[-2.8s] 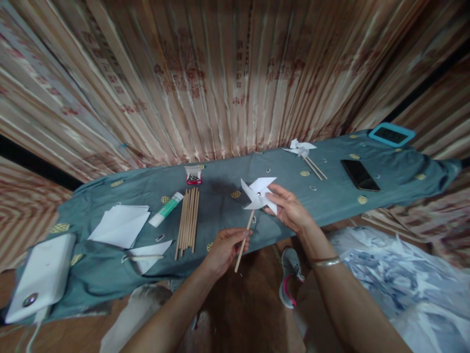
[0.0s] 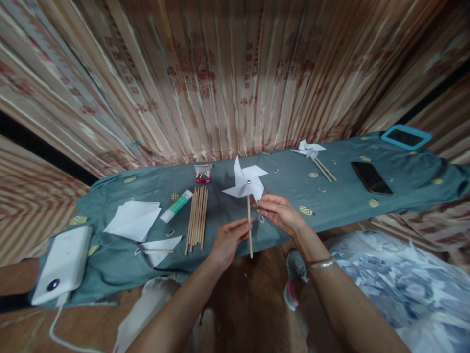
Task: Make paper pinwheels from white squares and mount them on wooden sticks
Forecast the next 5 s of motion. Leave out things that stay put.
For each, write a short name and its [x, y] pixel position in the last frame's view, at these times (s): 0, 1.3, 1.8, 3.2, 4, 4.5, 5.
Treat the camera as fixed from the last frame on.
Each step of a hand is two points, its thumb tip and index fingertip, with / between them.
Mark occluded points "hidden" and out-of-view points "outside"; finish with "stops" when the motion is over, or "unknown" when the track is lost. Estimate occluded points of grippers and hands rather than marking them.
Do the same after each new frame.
white paper pinwheel on a wooden stick: [248, 187] [258, 190] [254, 189] [259, 193] [251, 189] stops
right hand: [258, 203]/[258, 202] [272, 197]/[273, 198] [261, 203]/[263, 204] [278, 190]/[281, 193] [265, 200]/[268, 203] [258, 204]/[262, 208] [253, 207]/[257, 212]

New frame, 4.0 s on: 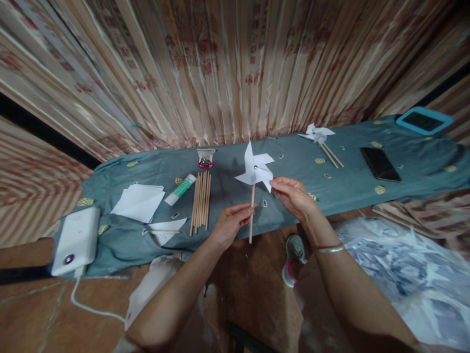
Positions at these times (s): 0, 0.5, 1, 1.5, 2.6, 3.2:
right hand: [269, 184]/[272, 187] [263, 187]/[266, 191] [257, 190]/[261, 195] [285, 173]/[284, 179] [270, 183]/[271, 186] [258, 191]/[262, 196]

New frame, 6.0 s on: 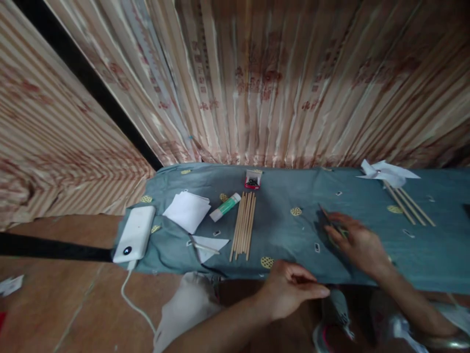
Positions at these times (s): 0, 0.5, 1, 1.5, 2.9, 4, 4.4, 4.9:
white paper square: [187, 211] [187, 211] [187, 211] [186, 206] [286, 234] [295, 241] [292, 234] [290, 230]
left hand: [336, 291]/[322, 294] outside unknown
right hand: [328, 224]/[326, 216] [282, 241]/[284, 227] [283, 241]/[284, 226] [283, 240]/[284, 227] [324, 233]/[303, 227] [311, 259]/[304, 259] [305, 243]/[301, 244] [304, 238]/[303, 242]

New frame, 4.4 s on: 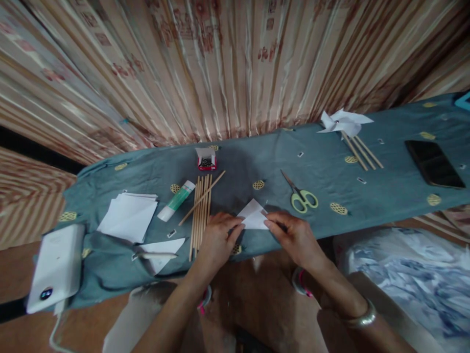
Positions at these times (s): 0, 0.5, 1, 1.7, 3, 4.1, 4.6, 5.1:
left hand: [242, 225]/[245, 223] [259, 241]/[264, 223] [258, 248]/[263, 226] [256, 248]/[259, 221] [258, 248]/[259, 222] [241, 257]/[237, 229] [241, 255]/[239, 227] [248, 242]/[256, 233]
right hand: [266, 222]/[263, 224] [266, 216]/[265, 220] [265, 214]/[265, 218] [265, 211]/[266, 217] [261, 215]/[264, 208] [280, 222]/[274, 213] [276, 227]/[273, 229] [265, 243]/[258, 241]

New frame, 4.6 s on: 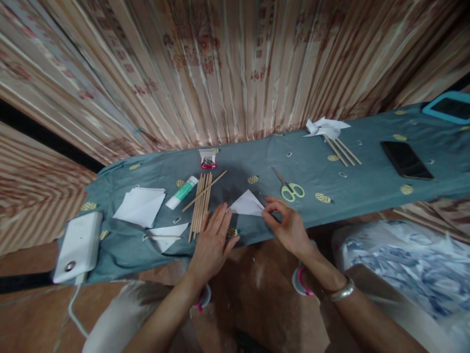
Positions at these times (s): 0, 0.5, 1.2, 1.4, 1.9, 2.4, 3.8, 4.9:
white paper square: [248, 205] [244, 208] [250, 212] [251, 217] [245, 214] stops
left hand: [236, 235]/[234, 210] [242, 221]/[249, 215] [248, 222]/[251, 221] [247, 228]/[251, 226] [239, 226]/[241, 227] [238, 225]/[238, 206] [255, 248]/[251, 220] [253, 247]/[248, 220]
right hand: [266, 211]/[264, 214] [256, 222]/[251, 222] [269, 227]/[257, 214] [267, 224]/[253, 217] [259, 218]/[255, 218] [255, 210]/[256, 214] [254, 209]/[254, 213] [254, 214]/[255, 203]

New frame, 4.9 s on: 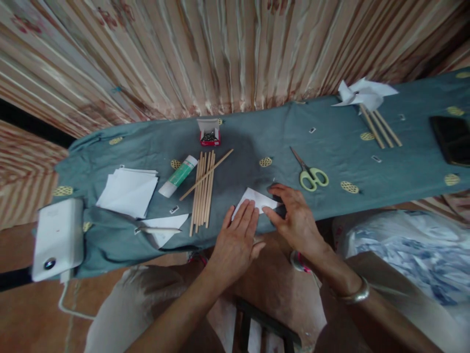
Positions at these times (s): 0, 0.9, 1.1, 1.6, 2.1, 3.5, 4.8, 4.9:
green-handled scissors: [308, 173] [308, 173] [308, 173] [308, 173] [308, 173] [297, 176] [284, 212] [284, 217]
white paper square: [254, 201] [255, 203] [255, 203] [252, 204] [266, 217] [246, 201] [219, 167] [222, 167]
left hand: [263, 241]/[258, 211] [235, 250]/[234, 222] [234, 250]/[234, 223] [234, 249]/[234, 222] [259, 229]/[247, 206] [250, 212]/[241, 207] [210, 170]/[212, 169] [214, 170]/[214, 167]
right hand: [266, 206]/[268, 191] [290, 199]/[276, 196] [293, 195]/[279, 191] [276, 207]/[270, 208] [281, 205]/[279, 205] [306, 183]/[304, 177] [291, 217]/[266, 205] [290, 228]/[263, 212]

